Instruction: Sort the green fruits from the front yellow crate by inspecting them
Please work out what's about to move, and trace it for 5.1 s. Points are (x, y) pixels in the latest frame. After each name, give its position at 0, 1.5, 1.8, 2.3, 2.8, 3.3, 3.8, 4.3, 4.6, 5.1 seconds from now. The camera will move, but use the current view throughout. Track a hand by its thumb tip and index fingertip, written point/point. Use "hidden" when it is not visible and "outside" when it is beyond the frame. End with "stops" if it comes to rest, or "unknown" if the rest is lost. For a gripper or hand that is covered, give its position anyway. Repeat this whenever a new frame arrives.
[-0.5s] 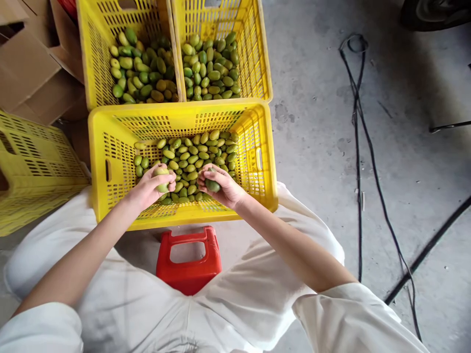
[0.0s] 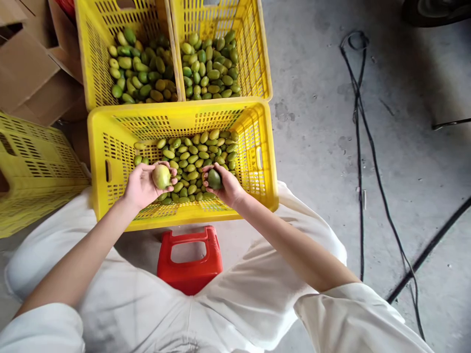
pale yellow-green fruit: (161, 176) (171, 182) (174, 181) (173, 176) (166, 173) (164, 178) (167, 179) (167, 187) (175, 189) (165, 184)
dark green fruit: (214, 179) (224, 173) (215, 170) (205, 173) (204, 172) (217, 170) (218, 178) (214, 181) (205, 183) (207, 184)
left hand: (163, 164)/(166, 167) (178, 178)/(179, 173) (173, 175)/(180, 168) (177, 179)/(181, 161) (166, 161)/(172, 170) (175, 172)/(173, 173) (177, 174)/(172, 170) (174, 175)/(177, 181) (181, 190)/(179, 183) (181, 181)/(173, 186)
right hand: (207, 162)/(205, 168) (222, 150)/(216, 162) (214, 159)/(209, 159) (204, 177)/(197, 160) (205, 168)/(202, 164) (220, 149)/(207, 172) (214, 160)/(208, 172) (206, 161)/(208, 171) (200, 173)/(203, 173) (200, 171)/(202, 173)

